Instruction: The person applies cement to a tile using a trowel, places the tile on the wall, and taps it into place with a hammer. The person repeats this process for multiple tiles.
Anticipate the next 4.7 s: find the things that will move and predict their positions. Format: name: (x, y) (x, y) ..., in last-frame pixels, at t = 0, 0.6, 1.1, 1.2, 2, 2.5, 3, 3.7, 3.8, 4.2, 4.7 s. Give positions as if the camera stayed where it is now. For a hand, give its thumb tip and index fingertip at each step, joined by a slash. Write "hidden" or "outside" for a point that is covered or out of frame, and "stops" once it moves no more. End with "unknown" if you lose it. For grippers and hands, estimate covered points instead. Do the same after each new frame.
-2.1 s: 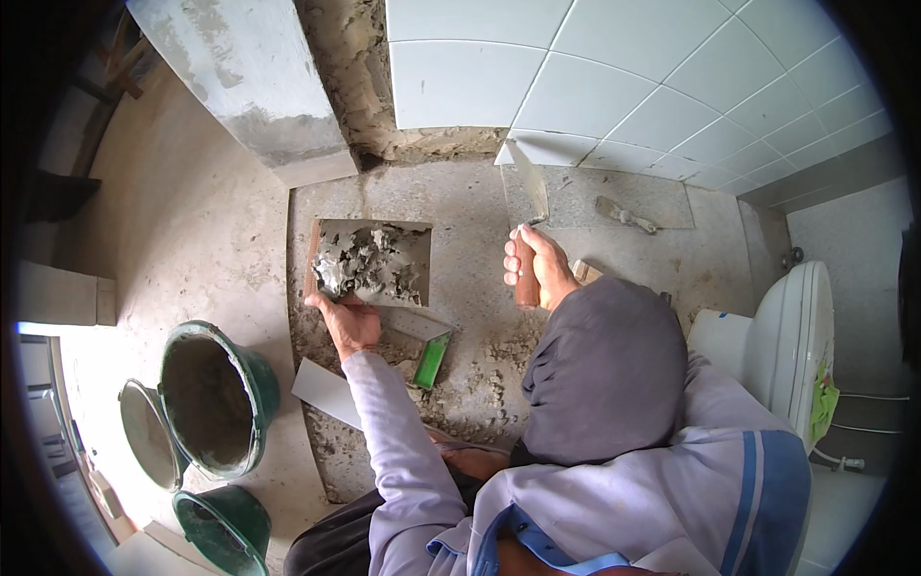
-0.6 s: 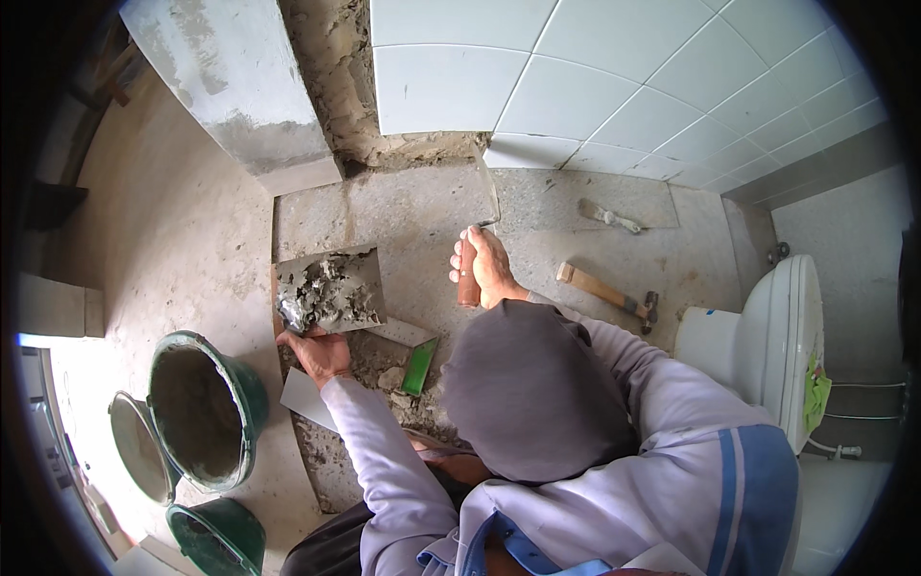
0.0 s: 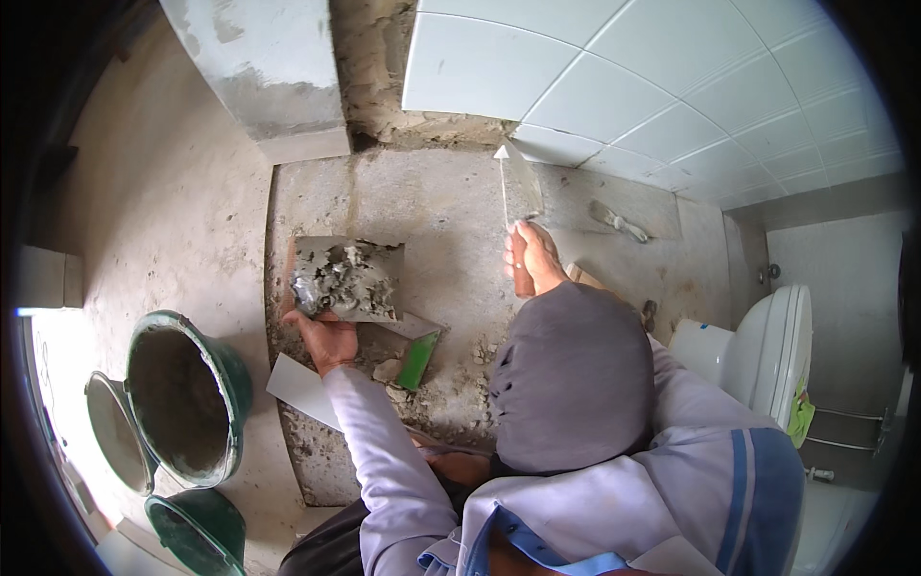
white tile with cement on its back: (347, 279) (373, 234) (371, 220) (365, 219) (349, 275) (333, 275) (351, 269) (329, 268) stops
trowel with wooden handle: (524, 210) (164, 390) (188, 404) (190, 404) (228, 233) (522, 211) (533, 207) (488, 220) (494, 216) (492, 196) (487, 213)
left hand: (280, 315)/(310, 280) (317, 257)/(356, 229) (315, 242)/(354, 223) (315, 244)/(352, 232) (292, 296)/(319, 267) (272, 309)/(301, 273) (286, 296)/(318, 266) (265, 303)/(296, 268) stops
right hand: (513, 228)/(509, 239) (145, 326)/(149, 318) (179, 365)/(178, 356) (185, 370)/(183, 358) (317, 216)/(301, 184) (530, 246)/(541, 254) (530, 218)/(531, 230) (463, 213)/(461, 221) (467, 214)/(466, 221) (464, 194)/(462, 201) (464, 209)/(462, 219)

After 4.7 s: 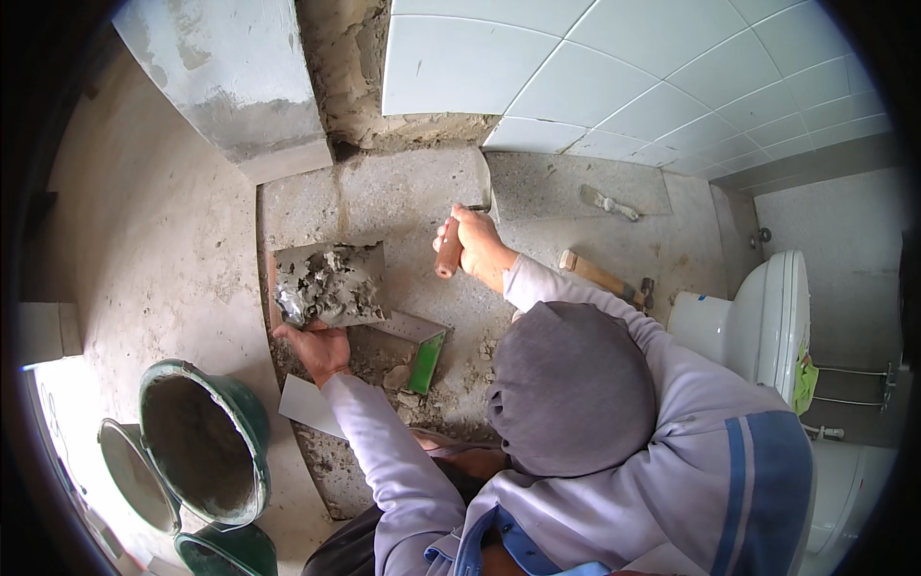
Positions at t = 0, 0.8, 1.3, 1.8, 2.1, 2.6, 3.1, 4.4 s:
white tile with cement on its back: (328, 285) (346, 280) (368, 231) (359, 243) (361, 235) (354, 276) (338, 278) (343, 274)
trowel with wooden handle: (478, 204) (494, 176) (197, 419) (220, 432) (221, 433) (181, 400) (524, 182) (493, 196)
left hand: (269, 328)/(295, 287) (295, 318)/(323, 284) (315, 259)/(348, 227) (306, 262)/(342, 241) (313, 259)/(348, 249) (298, 293)/(320, 264) (280, 315)/(309, 277) (280, 311)/(309, 273)
right hand: (455, 204)/(453, 213) (483, 202)/(486, 207) (183, 373)/(181, 357) (194, 403)/(193, 401) (212, 399)/(208, 390) (210, 357)/(191, 337) (539, 220)/(542, 225) (468, 207)/(471, 212)

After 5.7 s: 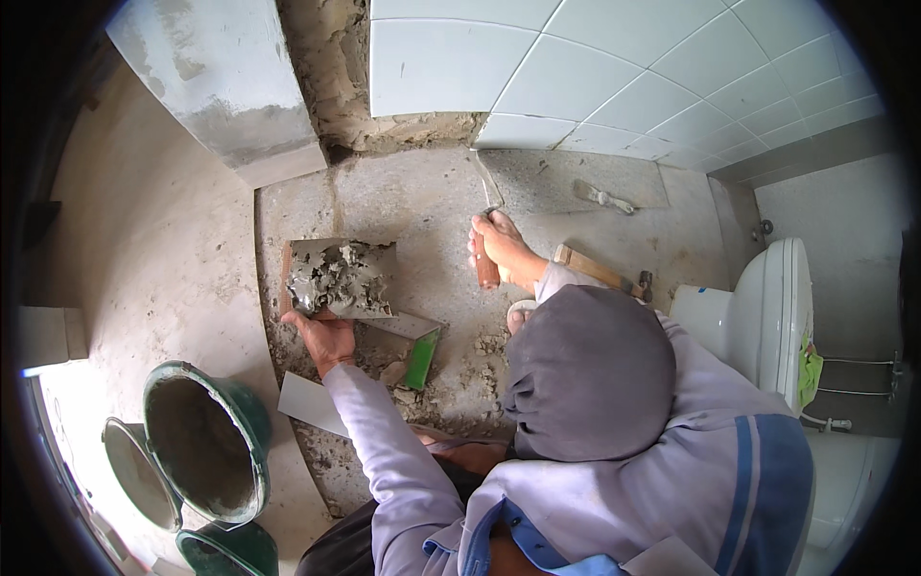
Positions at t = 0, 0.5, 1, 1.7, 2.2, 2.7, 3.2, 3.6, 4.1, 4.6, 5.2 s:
white tile with cement on its back: (341, 278) (339, 283) (342, 283) (331, 290) (309, 330) (324, 309) (385, 224) (428, 190) (430, 179) (429, 160) (427, 149)
trowel with wooden handle: (492, 203) (494, 208) (485, 180) (500, 195) (459, 181) (485, 185) (607, 186) (587, 242) (567, 234) (558, 239) (526, 270)
left hand: (280, 314)/(306, 280) (281, 318)/(308, 283) (283, 316)/(310, 282) (275, 327)/(299, 292) (263, 372)/(278, 338) (273, 364)/(291, 323) (319, 275)/(347, 231) (366, 216)/(390, 191) (371, 197)/(395, 177) (366, 166)/(398, 152) (410, 136)/(376, 172)
right hand: (473, 218)/(476, 223) (481, 225)/(486, 233) (466, 187)/(466, 196) (521, 239)/(517, 226) (515, 182)/(489, 172) (532, 187)/(521, 178) (600, 247)/(608, 241) (583, 285)/(592, 285) (578, 284)/(581, 279) (570, 289)/(571, 284) (552, 310)/(555, 301)

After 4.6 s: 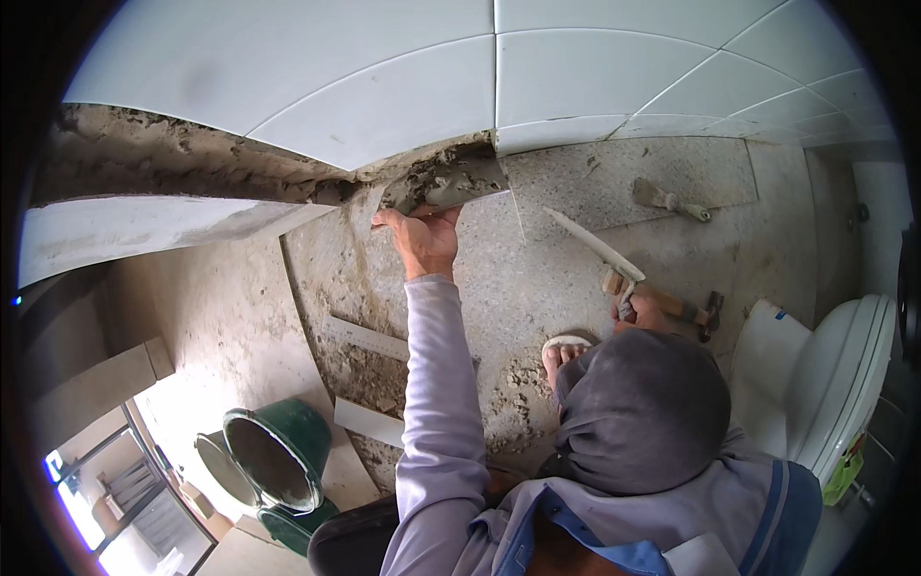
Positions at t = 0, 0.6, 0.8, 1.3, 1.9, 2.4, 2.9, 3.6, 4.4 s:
white tile with cement on its back: (443, 183) (440, 168) (436, 166) (441, 164) (438, 159) (430, 160) (442, 157) (426, 170) (435, 156)
trowel with wooden handle: (612, 259) (567, 301) (549, 314) (530, 347) (528, 347) (525, 353) (570, 240) (280, 457) (280, 457)
left hand: (370, 211)/(408, 176) (407, 171)/(394, 197) (415, 161)/(390, 193) (426, 153)/(384, 189) (433, 147)/(373, 182) (444, 142)/(392, 169) (466, 161)/(405, 164) (388, 197)/(397, 194) (391, 157)/(412, 168)
right hand: (616, 327)/(620, 317) (588, 354)/(595, 340) (547, 386)/(554, 370) (574, 360)/(570, 346) (577, 350)/(576, 337) (599, 341)/(600, 329) (646, 346)/(637, 309) (337, 366)/(334, 347) (666, 316)/(675, 289)

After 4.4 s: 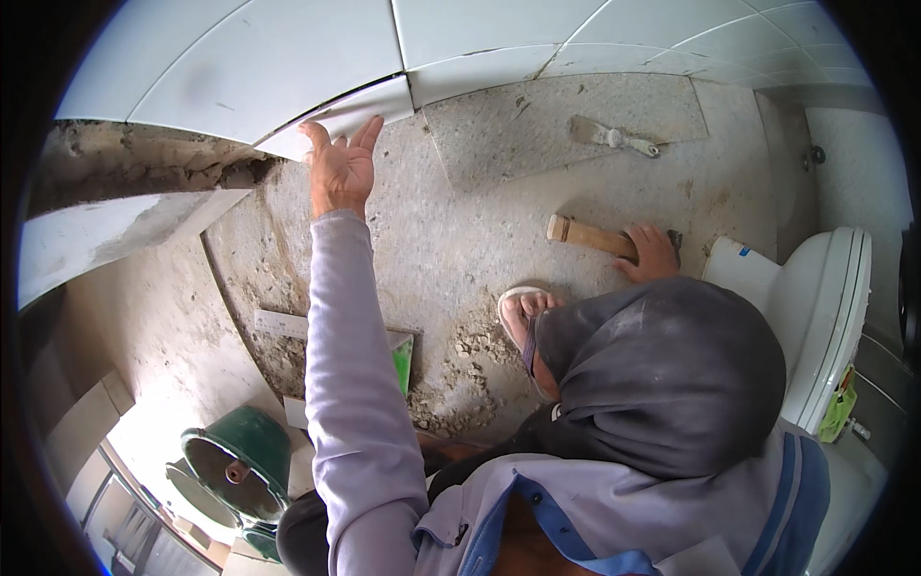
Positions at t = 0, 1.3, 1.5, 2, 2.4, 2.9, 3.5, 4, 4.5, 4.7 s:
claw hammer with wooden handle: (612, 242) (445, 181) (435, 180) (400, 206) (394, 224) (393, 211) (402, 205) (412, 199) (399, 199) (395, 203)
left hand: (297, 125)/(325, 137) (308, 123)/(329, 134) (309, 122)/(330, 134) (318, 123)/(337, 137) (292, 132)/(327, 132) (299, 123)/(337, 131) stops
right hand: (621, 261)/(628, 231) (464, 202)/(471, 211) (456, 200)/(453, 221) (421, 219)/(420, 244) (419, 230)/(421, 252) (419, 216)/(419, 229) (424, 215)/(422, 227) (435, 211)/(430, 231) (422, 218)/(416, 231) (417, 218)/(413, 233)

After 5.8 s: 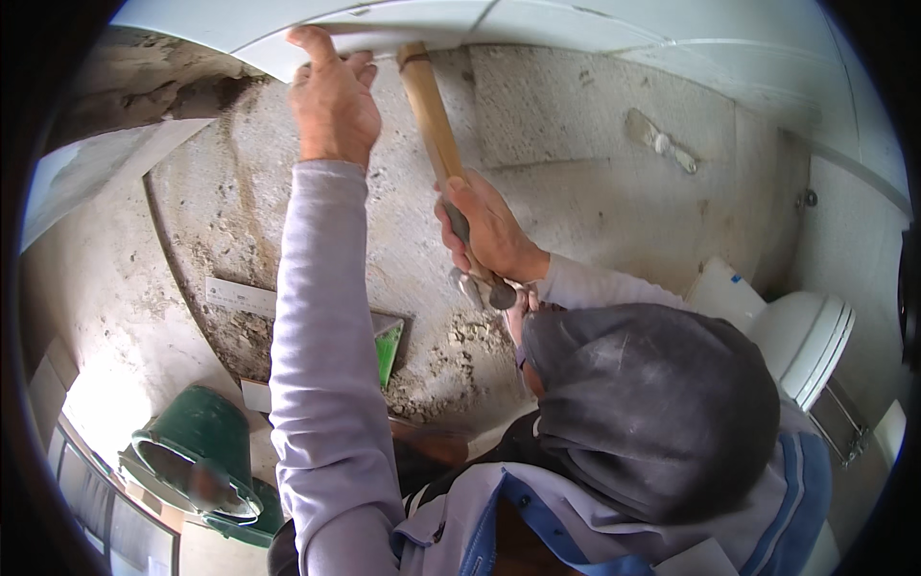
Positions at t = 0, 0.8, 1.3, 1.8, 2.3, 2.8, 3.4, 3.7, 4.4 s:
claw hammer with wooden handle: (449, 173) (448, 165) (450, 170) (456, 183) (434, 172) (448, 173) (433, 175) (430, 172) (415, 183)
left hand: (290, 27)/(328, 49) (281, 27)/(318, 46) (280, 32)/(304, 58) (284, 33)/(276, 81) (299, 33)/(280, 75) (314, 24)/(286, 72) (300, 31)/(274, 80) (308, 23)/(275, 77) (312, 17)/(284, 74)
right hand: (457, 182)/(447, 207) (452, 182)/(441, 205) (450, 183)/(445, 204) (460, 194)/(453, 214) (443, 191)/(438, 208) (452, 185)/(437, 199) (440, 188)/(435, 206) (436, 187)/(433, 206) (416, 189)/(415, 207)

